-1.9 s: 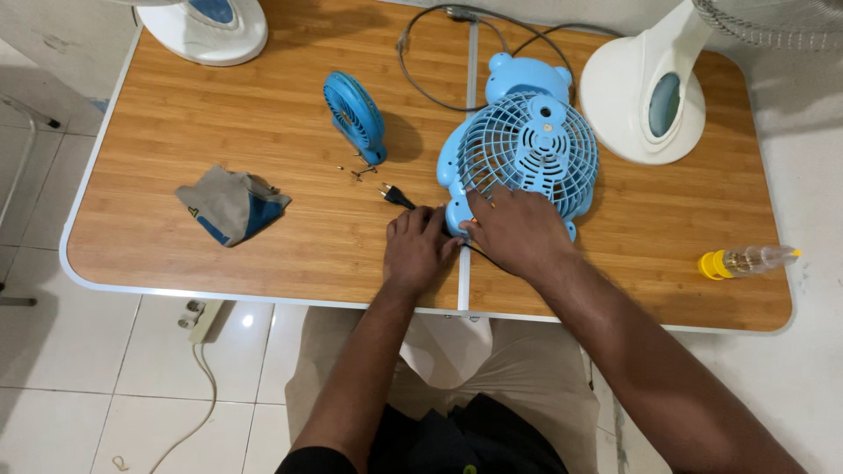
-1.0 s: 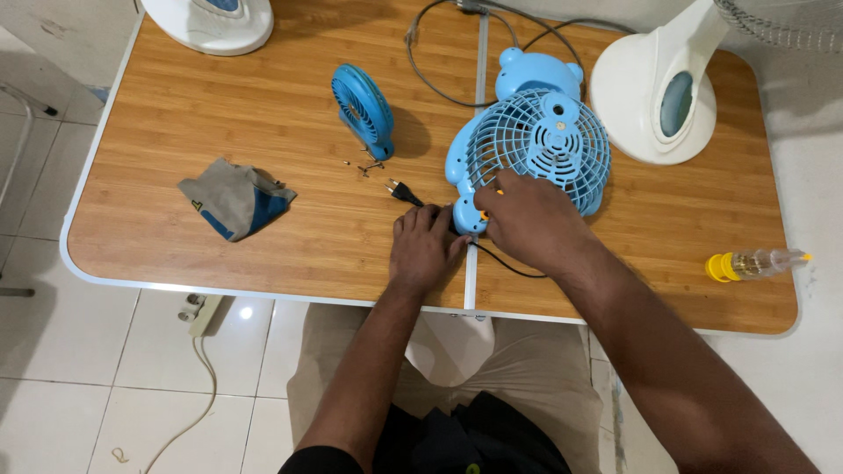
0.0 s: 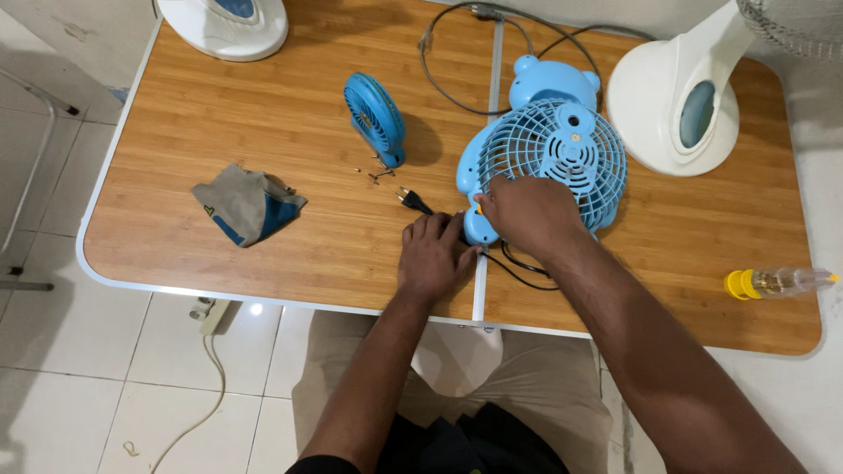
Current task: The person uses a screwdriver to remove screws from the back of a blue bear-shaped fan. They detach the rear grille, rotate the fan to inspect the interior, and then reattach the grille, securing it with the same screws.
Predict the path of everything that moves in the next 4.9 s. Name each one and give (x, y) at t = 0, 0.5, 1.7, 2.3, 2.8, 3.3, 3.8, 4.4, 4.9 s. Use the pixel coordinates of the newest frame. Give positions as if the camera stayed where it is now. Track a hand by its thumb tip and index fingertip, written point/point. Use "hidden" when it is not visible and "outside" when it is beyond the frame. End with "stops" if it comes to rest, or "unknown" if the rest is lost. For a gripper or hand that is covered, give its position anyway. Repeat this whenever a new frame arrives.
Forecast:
orange and black screwdriver: (479, 207) (478, 203) (479, 204) (478, 205) (479, 203) (484, 206) (489, 210) (486, 233) (485, 234)
right hand: (478, 201)/(501, 202) (478, 207)/(480, 197) (486, 200)/(484, 188) (482, 210)/(474, 187) (484, 204)/(473, 185) (481, 211)/(487, 192) (500, 213)/(489, 195) (485, 232)/(504, 229) (481, 231)/(497, 212)

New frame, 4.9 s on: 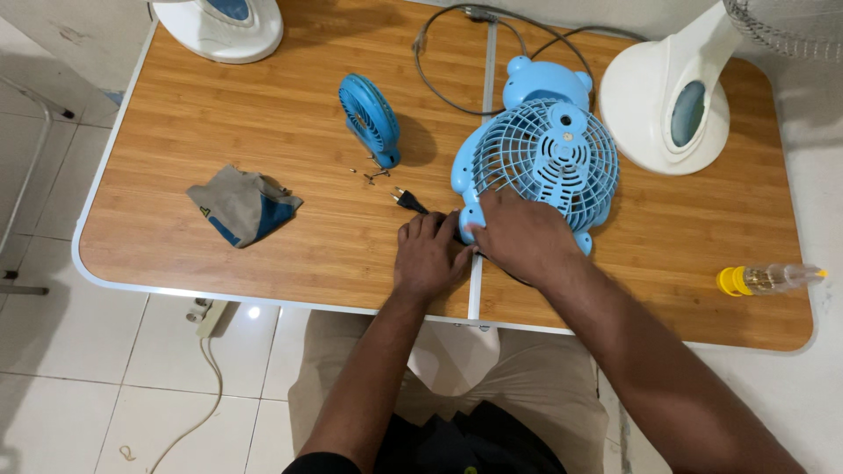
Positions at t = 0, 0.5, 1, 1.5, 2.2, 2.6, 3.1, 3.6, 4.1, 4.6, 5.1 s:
blue bear-shaped fan: (537, 157) (537, 157) (537, 157) (537, 157) (537, 157) (537, 157) (537, 157) (539, 162) (554, 121) (499, 153) (474, 206)
orange and black screwdriver: (481, 228) (480, 232) (479, 237) (489, 234) (566, 224) (674, 245) (702, 248) stops
left hand: (473, 250)/(456, 211) (473, 250)/(456, 210) (473, 250)/(455, 209) (473, 248)/(455, 208) (473, 250)/(455, 210) (468, 247)/(450, 211) (477, 216)/(439, 187) (488, 166)/(451, 174) (459, 143)/(470, 153) (415, 168)/(466, 154) (411, 224)/(433, 214)
right hand: (476, 230)/(492, 210) (478, 228)/(495, 207) (481, 229)/(496, 216) (489, 233)/(480, 221) (549, 219)/(546, 206) (645, 239)/(652, 240) (610, 209)/(612, 211) (607, 182)/(582, 179) (590, 166)/(627, 143) (551, 237)/(586, 207) (513, 303)/(519, 267)

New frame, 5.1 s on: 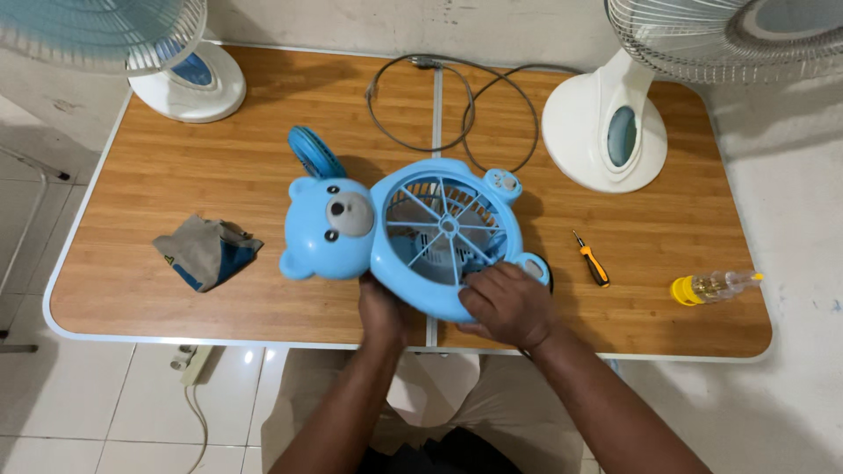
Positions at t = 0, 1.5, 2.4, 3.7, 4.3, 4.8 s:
blue bear-shaped fan: (421, 237) (420, 245) (560, 177) (609, 184) (587, 189) (607, 187)
left hand: (369, 259)/(392, 247) (409, 278)/(383, 260) (422, 223)/(410, 205) (476, 243)/(476, 231) (464, 251)/(470, 236) (441, 228)/(450, 218)
right hand: (464, 329)/(463, 293) (549, 188)/(545, 173) (569, 276)/(619, 230) (646, 261)/(645, 229) (634, 265)/(629, 229) (656, 267)/(652, 233)

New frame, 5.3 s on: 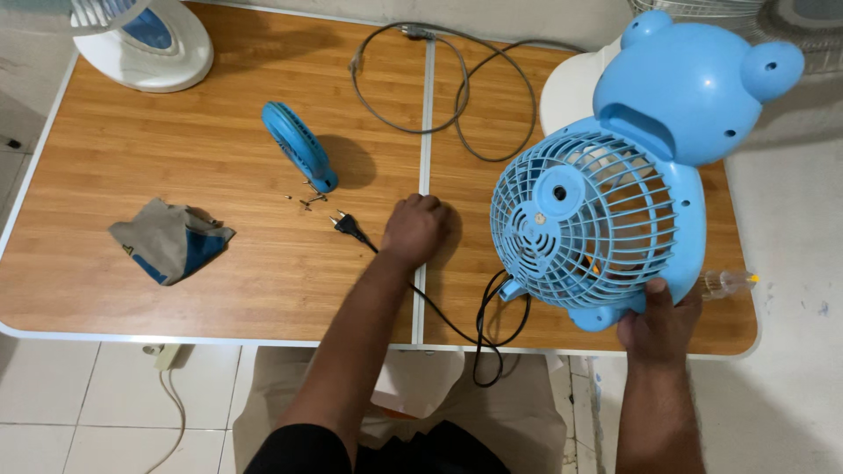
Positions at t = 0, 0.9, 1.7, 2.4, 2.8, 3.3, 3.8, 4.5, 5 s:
blue bear-shaped fan: (610, 191) (581, 197) (524, 210) (511, 218) (500, 209) (489, 200) (479, 186) (470, 184) (435, 198)
left hand: (441, 226)/(443, 212) (343, 217)/(344, 210) (369, 239)/(362, 222) (385, 226)/(416, 227) (374, 210)/(410, 217) (365, 207)/(406, 212) (352, 203)/(395, 204) (344, 204)/(392, 204) (339, 213)/(372, 211)
right hand: (658, 282)/(655, 241) (629, 284)/(620, 237) (596, 277)/(565, 245) (570, 232)/(536, 216) (562, 243)/(538, 227) (564, 235)/(537, 218) (581, 236)/(554, 222) (565, 246)/(556, 214) (575, 280)/(587, 256)

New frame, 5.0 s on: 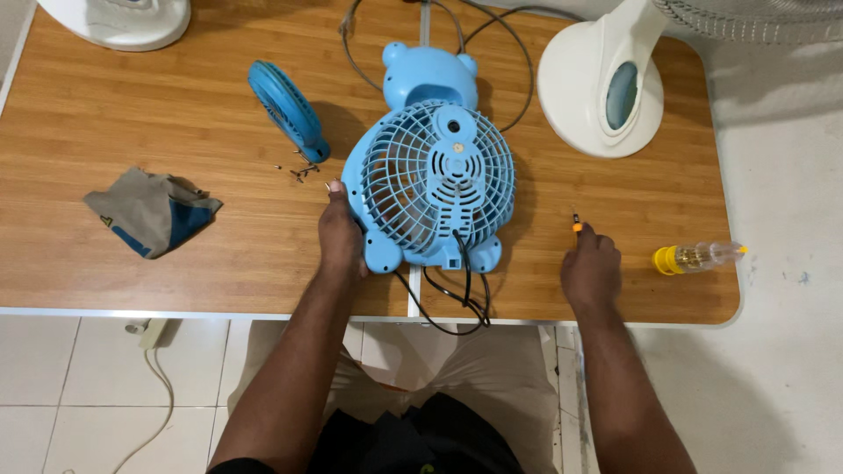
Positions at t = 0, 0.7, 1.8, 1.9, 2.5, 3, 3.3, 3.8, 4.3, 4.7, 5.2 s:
orange and black screwdriver: (578, 228) (519, 269) (482, 271) (481, 269) (495, 271) (487, 281) (487, 278) (482, 278) (493, 275) (487, 268) (485, 270)
left hand: (333, 183)/(366, 181) (343, 183)/(351, 190) (458, 310)/(451, 303) (468, 316)/(464, 310) (487, 269)/(488, 262) (486, 275)/(480, 257) (487, 284)/(475, 251) (489, 275)/(487, 261) (466, 286)/(461, 251) (459, 288)/(459, 254) (458, 288)/(460, 255)
right hand: (568, 251)/(581, 227) (523, 278)/(516, 259) (485, 262)/(497, 260) (480, 258)/(498, 249) (477, 283)/(494, 262) (492, 287)/(486, 262) (499, 277)/(498, 262) (483, 279)/(479, 244) (503, 276)/(490, 249) (488, 259)/(508, 250) (485, 269)/(491, 251)

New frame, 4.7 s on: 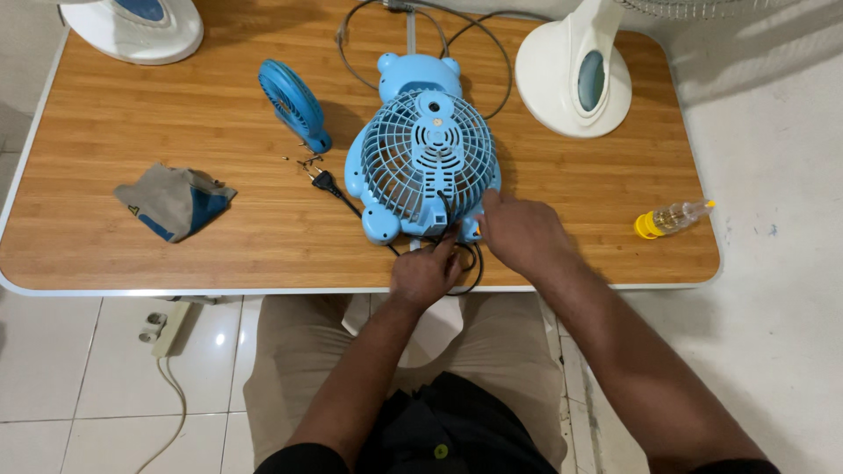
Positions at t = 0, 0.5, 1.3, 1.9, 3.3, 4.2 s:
orange and black screwdriver: (479, 228) (478, 228) (481, 223) (487, 224) (498, 226) (496, 221)
left hand: (457, 261)/(455, 229) (456, 261)/(456, 230) (456, 260)/(456, 225) (464, 239)/(448, 212) (491, 240)/(486, 219) (492, 235)/(481, 218)
right hand: (480, 219)/(497, 212) (478, 226)/(482, 212) (483, 232)/(475, 208) (504, 231)/(491, 210) (502, 233)/(496, 213) (504, 232)/(500, 213)

